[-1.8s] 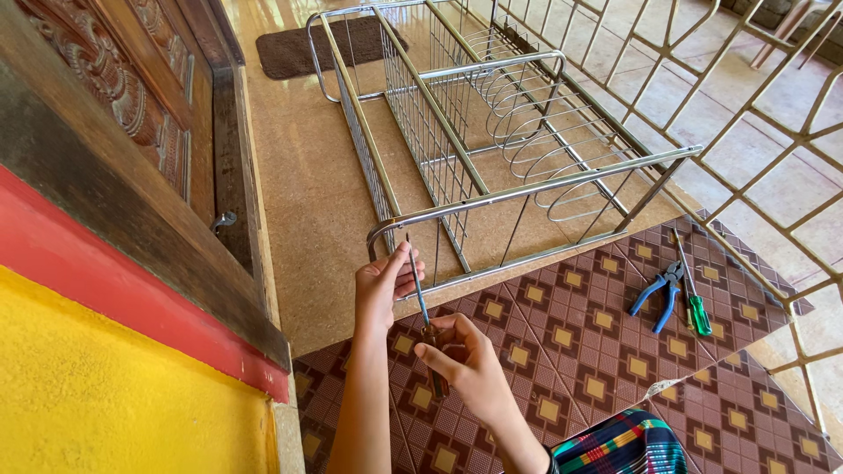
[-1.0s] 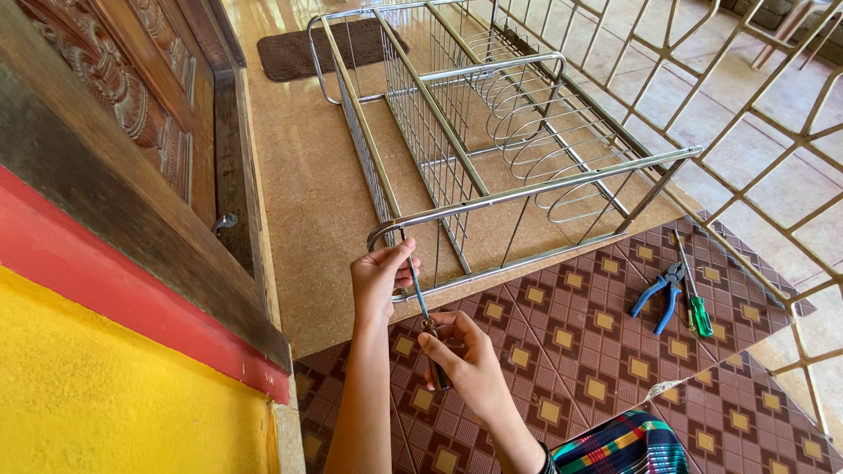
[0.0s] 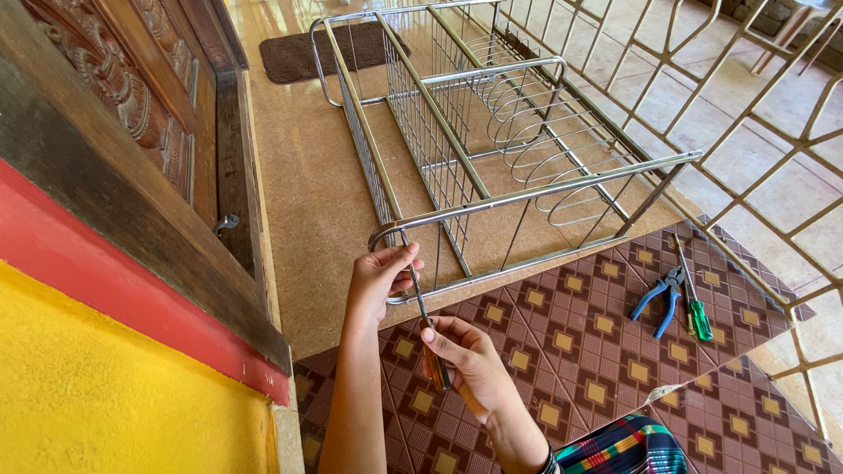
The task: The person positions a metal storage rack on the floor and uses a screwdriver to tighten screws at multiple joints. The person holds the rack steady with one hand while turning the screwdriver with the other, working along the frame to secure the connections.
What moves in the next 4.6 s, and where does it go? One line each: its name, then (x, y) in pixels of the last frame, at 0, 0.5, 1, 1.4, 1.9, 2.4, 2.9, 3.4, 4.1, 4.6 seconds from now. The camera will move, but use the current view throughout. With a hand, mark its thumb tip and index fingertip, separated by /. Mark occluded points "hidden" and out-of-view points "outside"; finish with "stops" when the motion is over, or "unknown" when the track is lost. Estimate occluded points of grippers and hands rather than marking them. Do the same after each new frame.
left hand: (411, 248)/(415, 254) (412, 251)/(417, 251) (411, 255)/(413, 242) (415, 260)/(415, 241) stops
right hand: (429, 330)/(424, 326) (431, 325)/(420, 318) (434, 328)/(424, 314) (437, 325)/(425, 312) (432, 326)/(424, 309) (430, 327)/(423, 309) (429, 330)/(419, 310) (425, 336)/(418, 313) (424, 333)/(411, 315) (421, 336)/(407, 315)

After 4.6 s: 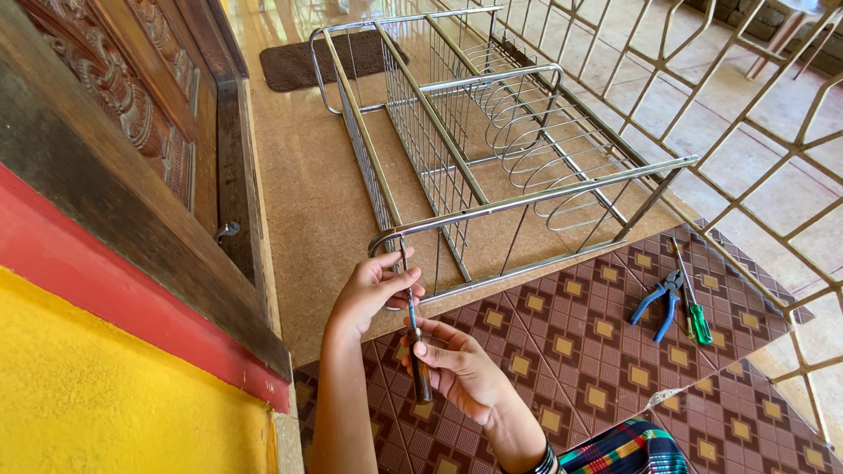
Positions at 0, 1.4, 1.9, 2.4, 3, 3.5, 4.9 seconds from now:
right hand: (422, 342)/(408, 321) (434, 337)/(422, 317) (437, 334)/(421, 315) (430, 341)/(417, 316) (432, 344)/(419, 319) (434, 333)/(413, 320) (440, 327)/(418, 319)

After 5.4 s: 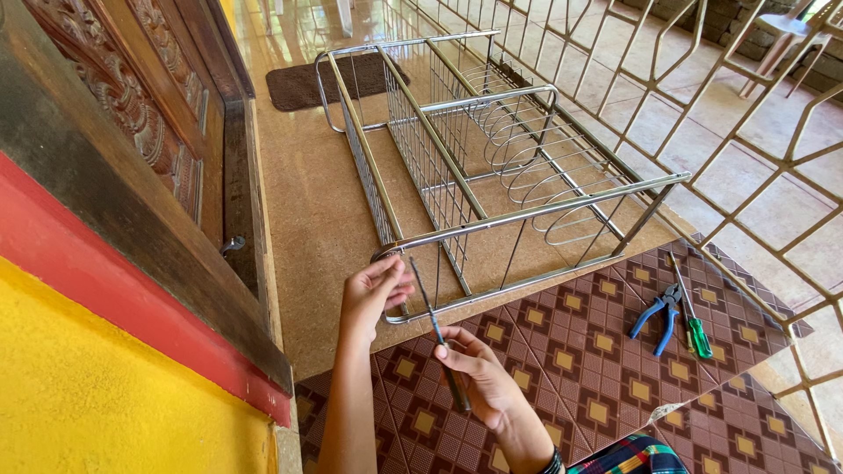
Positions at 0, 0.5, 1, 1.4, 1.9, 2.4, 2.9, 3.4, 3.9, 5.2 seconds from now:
brown-handled screwdriver: (439, 336) (463, 340) (470, 344) (473, 345) (475, 348) (494, 334) (523, 328) (520, 327) (516, 328) (429, 353)
small silver screw: (402, 252) (398, 250) (401, 252) (399, 249) (447, 276) (479, 324) (506, 307) (507, 308) (373, 386) (373, 386)
left hand: (404, 268)/(404, 261) (402, 251)/(401, 257) (391, 247)/(404, 254) (403, 249)/(409, 261) (444, 284)/(446, 291) (473, 328)/(469, 323) (502, 312)/(496, 309) (504, 315)/(498, 311) (446, 337)/(440, 333) (371, 380)/(362, 389)
right hand: (439, 349)/(438, 333) (465, 360)/(472, 345) (476, 359)/(483, 348) (477, 359)/(483, 350) (478, 360)/(484, 349) (495, 350)/(504, 341) (518, 341)/(529, 337) (517, 341)/(526, 336) (513, 343)/(523, 339) (430, 368)/(437, 358)

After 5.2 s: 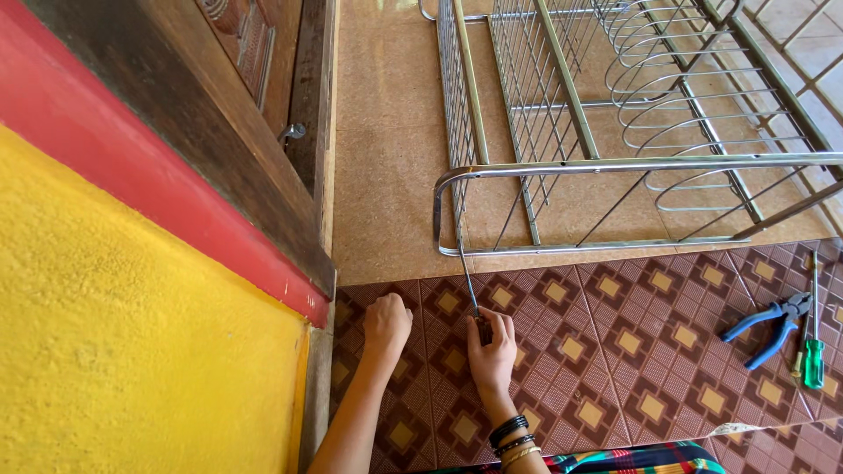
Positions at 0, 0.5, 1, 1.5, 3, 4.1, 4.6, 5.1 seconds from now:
brown-handled screwdriver: (473, 300) (516, 301) (608, 274) (608, 272) (611, 275) (610, 273) (621, 275) (619, 276)
left hand: (406, 309)/(396, 314) (494, 270)/(494, 272) (575, 193)/(579, 186) (574, 185)/(583, 184) (594, 197)/(601, 198) (593, 205)/(605, 201) stops
right hand: (470, 316)/(480, 308) (512, 320)/(517, 314) (606, 299)/(615, 289) (606, 289)/(612, 280) (619, 305)/(615, 284) (624, 294)/(609, 288) (626, 293)/(633, 288) (621, 291)/(628, 286)

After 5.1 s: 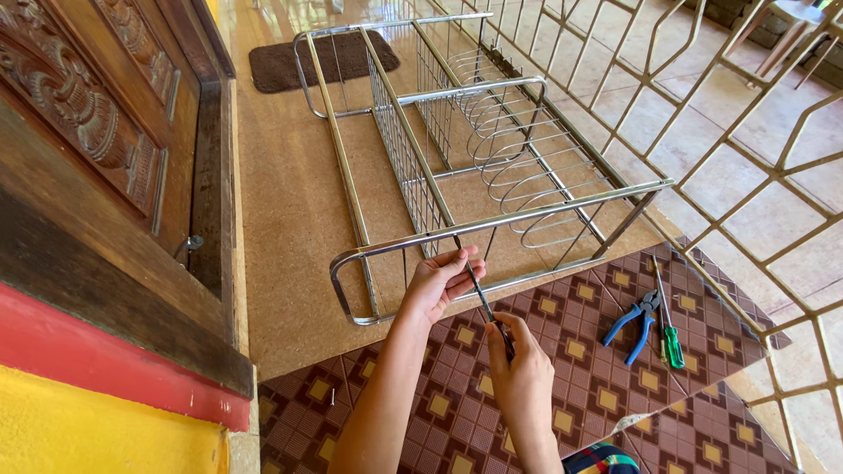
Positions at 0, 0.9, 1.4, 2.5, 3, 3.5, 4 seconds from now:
left hand: (463, 255)/(473, 250) (465, 255)/(472, 253) (466, 258)/(471, 250) (473, 264)/(479, 252) (476, 264)/(478, 258) (471, 243)/(426, 200) (419, 208)/(435, 216)
right hand: (491, 325)/(499, 318) (491, 323)/(500, 311) (512, 327)/(505, 332) (498, 331)/(508, 322) stops

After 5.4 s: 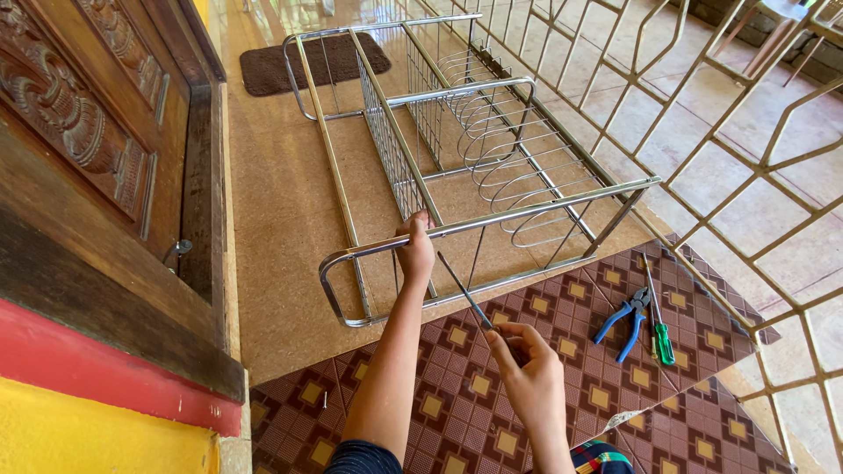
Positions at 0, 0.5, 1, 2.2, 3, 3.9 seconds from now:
right hand: (493, 337)/(497, 334) (494, 320)/(498, 319) (497, 320)/(501, 317) (500, 324)/(506, 314) (482, 324)/(493, 320) (485, 333)/(495, 315)

